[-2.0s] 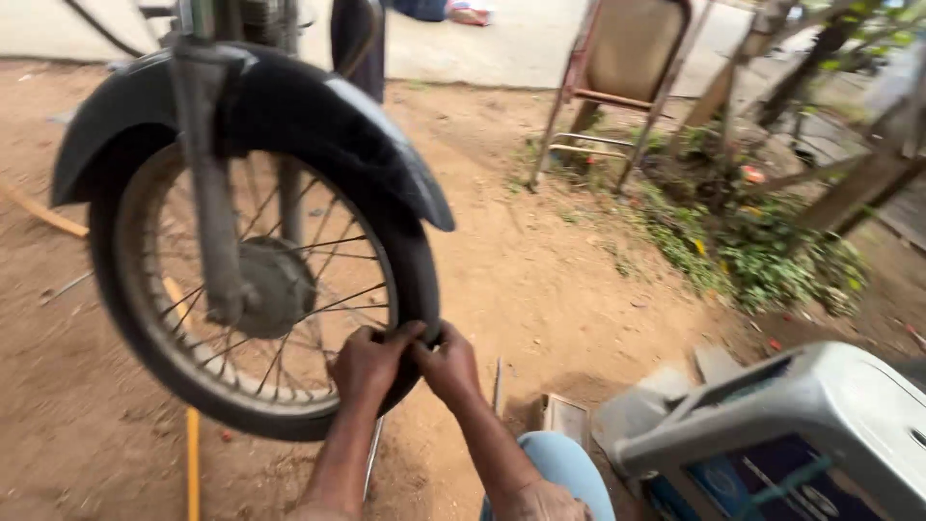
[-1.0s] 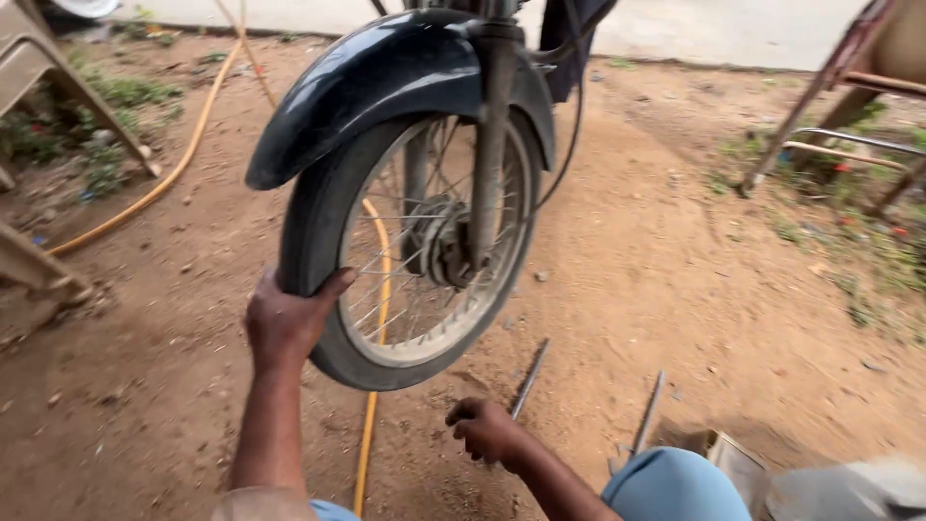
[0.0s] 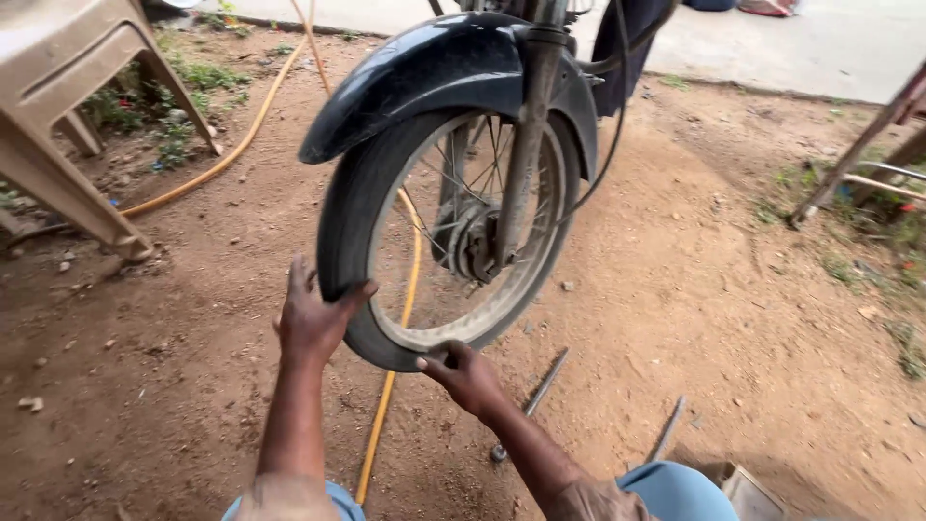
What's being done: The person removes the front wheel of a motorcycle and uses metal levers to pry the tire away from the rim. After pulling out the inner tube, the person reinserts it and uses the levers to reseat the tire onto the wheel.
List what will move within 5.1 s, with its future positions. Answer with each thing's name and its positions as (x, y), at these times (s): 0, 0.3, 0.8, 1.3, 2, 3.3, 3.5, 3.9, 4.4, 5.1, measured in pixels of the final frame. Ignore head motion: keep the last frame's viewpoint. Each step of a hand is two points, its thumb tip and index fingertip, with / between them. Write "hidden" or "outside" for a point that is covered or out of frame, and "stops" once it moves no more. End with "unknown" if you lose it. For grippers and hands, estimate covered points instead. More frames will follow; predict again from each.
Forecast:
left hand: (373, 287)/(286, 259) (371, 291)/(335, 288) (380, 325)/(330, 295) (376, 334)/(358, 319) (368, 300)/(338, 290) (378, 327)/(352, 309) (379, 327)/(355, 309) (377, 329)/(349, 310) (363, 273)/(330, 275) (362, 274)/(329, 281)
right hand: (420, 365)/(435, 357) (361, 345)/(391, 313) (379, 344)/(409, 313) (379, 356)/(405, 325) (433, 334)/(428, 328) (439, 309)/(440, 308) (440, 309)/(440, 311) (431, 313)/(432, 321) stops

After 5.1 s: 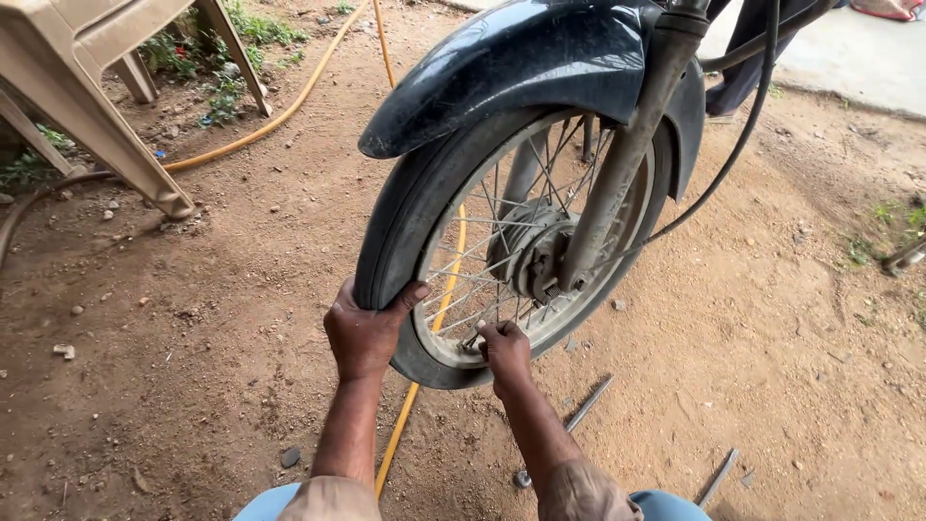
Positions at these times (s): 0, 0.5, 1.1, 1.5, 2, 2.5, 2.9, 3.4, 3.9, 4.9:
metal tire lever with socket end: (569, 426) (569, 426) (569, 426) (569, 426) (569, 426) (569, 426) (588, 406) (574, 423) (528, 494) (592, 335)
metal tire lever with loop handle: (713, 482) (713, 482) (713, 482) (713, 482) (713, 482) (713, 482) (722, 472) (696, 462) outside (313, 419)
small cross-shaped metal valve tool: (476, 337) (478, 337) (478, 336) (476, 339) (539, 421) (596, 494) stops
left hand: (423, 288)/(385, 286) (425, 292)/(386, 290) (422, 299)/(381, 296) (418, 276)/(393, 271) (442, 319)/(377, 300) (532, 386)/(501, 392) (562, 460)/(552, 444) (578, 440)/(552, 431) (516, 491)/(507, 499) (412, 335)/(391, 348)
right hand: (481, 327)/(485, 333) (483, 326)/(487, 331) (483, 323)/(487, 329) (481, 325)/(484, 330) (543, 373)/(543, 379) (626, 497)/(624, 498) outside (632, 498)/(632, 506) (537, 466)/(510, 500) (625, 382)/(631, 358)

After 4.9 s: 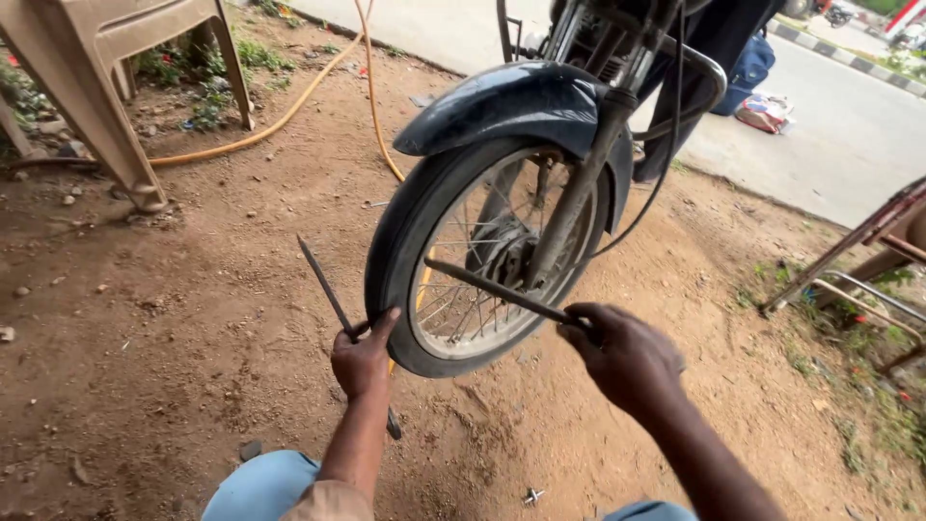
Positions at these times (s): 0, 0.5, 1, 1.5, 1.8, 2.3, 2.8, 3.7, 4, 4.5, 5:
metal tire lever with socket end: (543, 308) (564, 171) (532, 102) (543, 175) (549, 177) (542, 188) (528, 199) (528, 463) (562, 391) (624, 293) (695, 333)
metal tire lever with loop handle: (347, 327) (349, 235) (351, 209) (330, 246) (368, 336) (387, 361) (393, 335) (468, 351) (467, 334) (468, 370) (488, 313)
left hand: (397, 310)/(373, 326) (416, 255)/(366, 262) (430, 231)/(380, 244) (388, 249)/(352, 265) (396, 362)/(388, 342) (406, 327)/(421, 343) (391, 299)/(426, 307) (390, 402)/(393, 378) (388, 414)/(383, 376) (421, 450)/(409, 402) (398, 405)/(398, 366)
right hand: (566, 335)/(570, 321) (560, 165)/(568, 165) (525, 134)/(539, 137) (535, 182)/(547, 206) (525, 176)/(534, 178) (526, 191)/(535, 195) (523, 202)/(521, 191) (543, 502)/(539, 496) (586, 442)/(579, 417) (667, 331)/(665, 299) (719, 369)/(721, 347)

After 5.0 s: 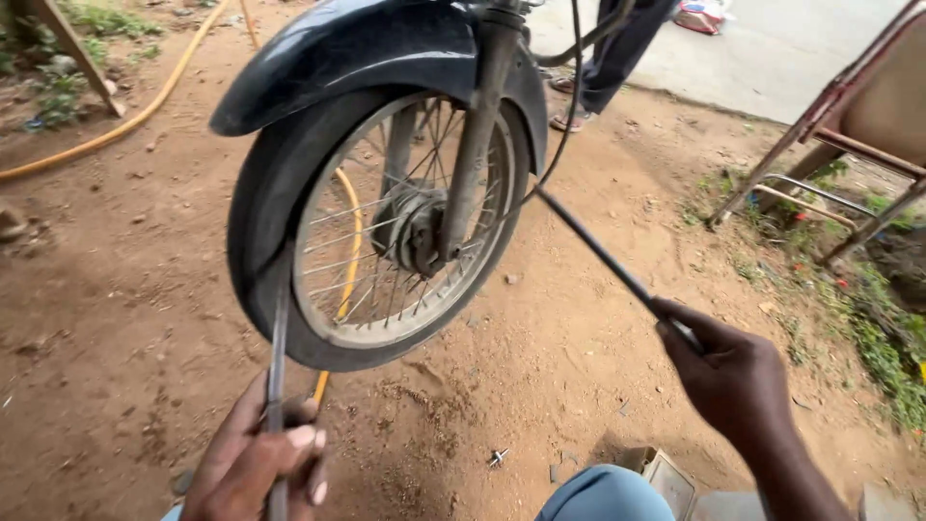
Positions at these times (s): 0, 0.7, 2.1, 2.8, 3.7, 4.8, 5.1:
metal tire lever with socket end: (637, 292) (654, 307) (469, 385) (556, 310) (579, 309) (413, 234) (442, 224)
metal tire lever with loop handle: (275, 405) (277, 370) (315, 430) (329, 420) (280, 399) (338, 385) (307, 380)
left hand: (293, 445)/(297, 390) (242, 390)/(300, 416) (361, 489)/(321, 408) (382, 501)/(332, 421) (304, 467)/(277, 387) (395, 401)/(337, 341) (358, 414)/(326, 356)
right hand: (663, 334)/(664, 307) (667, 334)/(669, 313) (499, 418)/(497, 406) (569, 328)/(565, 315) (606, 334)/(605, 318) (472, 267)/(441, 230) (513, 269)/(519, 270)

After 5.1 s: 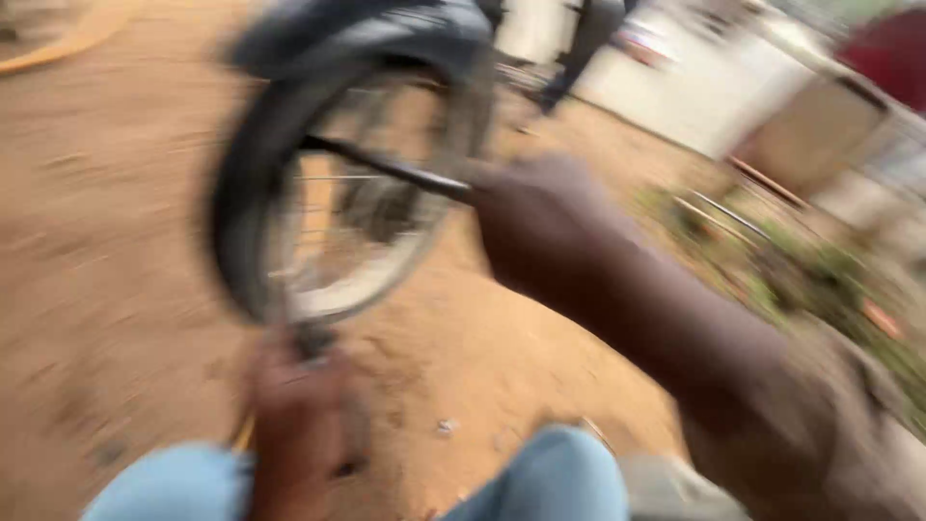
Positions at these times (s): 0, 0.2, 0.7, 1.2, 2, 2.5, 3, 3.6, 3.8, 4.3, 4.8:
metal tire lever with socket end: (441, 185) (455, 163) (420, 166) (426, 173) (426, 157) (427, 148) (426, 138) (425, 167) (422, 199) (439, 199) (419, 155)
metal tire lever with loop handle: (301, 330) (298, 285) (286, 323) (233, 362) (290, 314) (284, 316) (336, 323) (323, 313) (315, 316) (316, 307) (267, 319)
left hand: (349, 361)/(318, 311) (342, 329)/(329, 299) (282, 352)/(284, 322) (244, 377)/(260, 365) (322, 330)/(324, 322) (331, 352)/(328, 353) (398, 350)/(375, 330) (390, 332)/(366, 322) (379, 341)/(355, 331) (376, 334)/(352, 324) (296, 365)/(300, 343)
right hand: (500, 227)/(504, 228) (502, 178)/(504, 194) (448, 170)/(457, 177) (470, 167)/(472, 179) (467, 157)/(468, 157) (462, 154)/(462, 143) (477, 128)/(487, 130) (463, 174)/(480, 174) (446, 202)/(476, 222) (459, 195)/(478, 208) (443, 137)/(460, 160)

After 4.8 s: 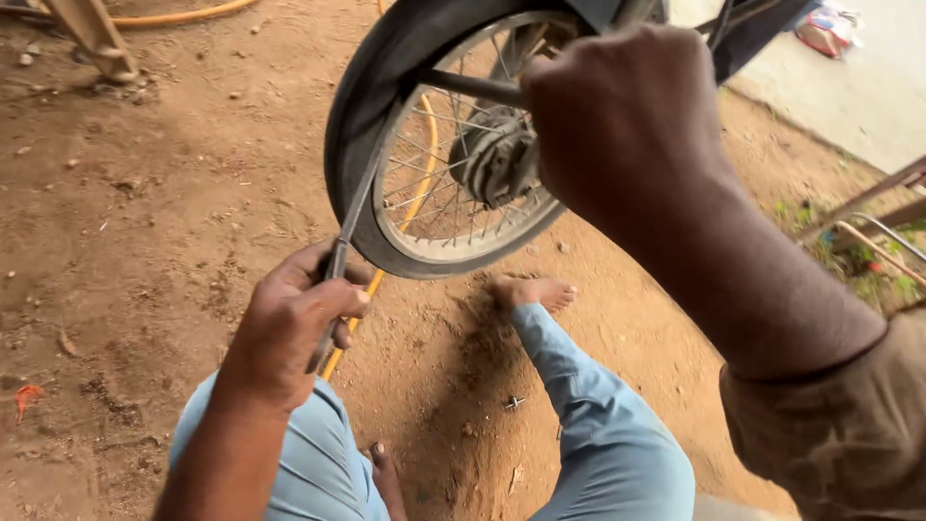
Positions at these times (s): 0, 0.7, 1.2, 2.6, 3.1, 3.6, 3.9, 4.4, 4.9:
spoked motorcycle front wheel: (480, 145) (480, 145) (480, 145) (480, 145) (480, 145) (480, 145) (480, 145) (480, 145) (485, 167)
metal tire lever with socket end: (528, 98) (580, 141) (514, 301) (463, 342) stops
metal tire lever with loop handle: (343, 243) (293, 259) (311, 255) (390, 341) (410, 341) (434, 369) (444, 350) (449, 348) (461, 355)
small cross-shaped metal valve tool: (514, 402) (514, 402) hidden hidden (489, 330) (449, 276) hidden hidden hidden
left hand: (360, 294)/(368, 275) (276, 306)/(296, 289) (314, 298)/(308, 296) (407, 354)/(416, 365) (434, 344)/(430, 346) (454, 388)/(455, 395) (455, 372)/(455, 377) (462, 365)/(460, 369) (417, 268)/(360, 270)
right hand: (561, 80)/(575, 110) (641, 244)/(666, 245) (481, 325)/(486, 351) (499, 377)/(506, 390) (500, 324)/(498, 319) (463, 270)/(457, 260) (480, 319)/(472, 325) (467, 382)/(450, 405) (470, 387)/(462, 389)

